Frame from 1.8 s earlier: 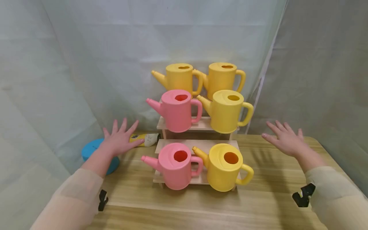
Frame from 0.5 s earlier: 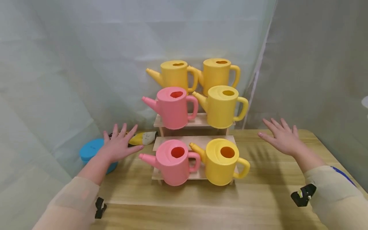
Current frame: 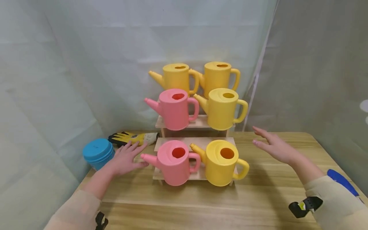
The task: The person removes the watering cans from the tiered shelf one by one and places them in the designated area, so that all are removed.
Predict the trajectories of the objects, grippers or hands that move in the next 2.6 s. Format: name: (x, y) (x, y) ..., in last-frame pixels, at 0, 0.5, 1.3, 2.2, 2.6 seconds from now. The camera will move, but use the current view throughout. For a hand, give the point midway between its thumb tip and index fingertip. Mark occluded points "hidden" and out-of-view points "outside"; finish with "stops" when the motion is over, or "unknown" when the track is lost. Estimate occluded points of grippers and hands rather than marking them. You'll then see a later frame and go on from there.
left hand: (141, 153) (145, 164) (152, 170) (154, 166) (154, 167)
right hand: (248, 134) (240, 141) (235, 147) (245, 108) (253, 84)

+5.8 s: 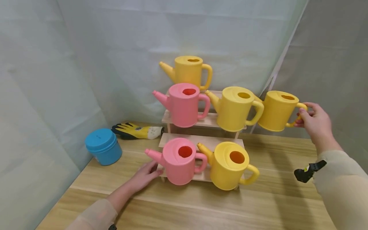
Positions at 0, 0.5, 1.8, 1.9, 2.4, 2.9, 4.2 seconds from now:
golden yellow watering can: (278, 111) (269, 125) (259, 136) stops
right hand: (293, 107) (283, 123) (273, 134) (273, 134) (279, 130) (283, 112) (238, 62)

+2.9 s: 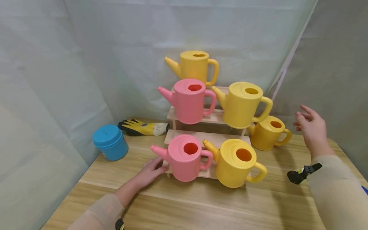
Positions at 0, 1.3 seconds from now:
right hand: (293, 109) (245, 56)

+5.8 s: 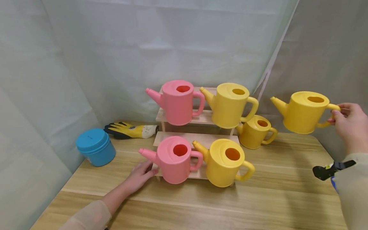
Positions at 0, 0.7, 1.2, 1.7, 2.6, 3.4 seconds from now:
golden yellow watering can: (304, 112) (301, 131) (297, 137) (294, 138) (287, 140) (287, 140)
right hand: (334, 108) (324, 131) (318, 138) (313, 143) unknown

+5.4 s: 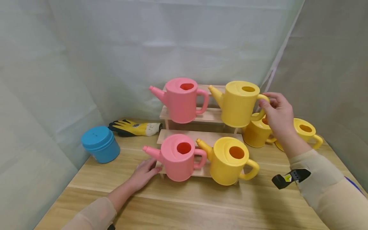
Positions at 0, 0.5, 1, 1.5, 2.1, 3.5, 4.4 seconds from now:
pale yellow watering can: (239, 104) (255, 106) (270, 112) (277, 125) (274, 137) (266, 150) (265, 150)
right hand: (255, 97) (273, 99) (291, 107) (299, 122) (295, 137) (282, 152) (283, 151)

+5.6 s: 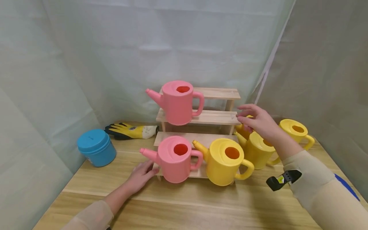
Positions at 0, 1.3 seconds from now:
right hand: (232, 113) (191, 98)

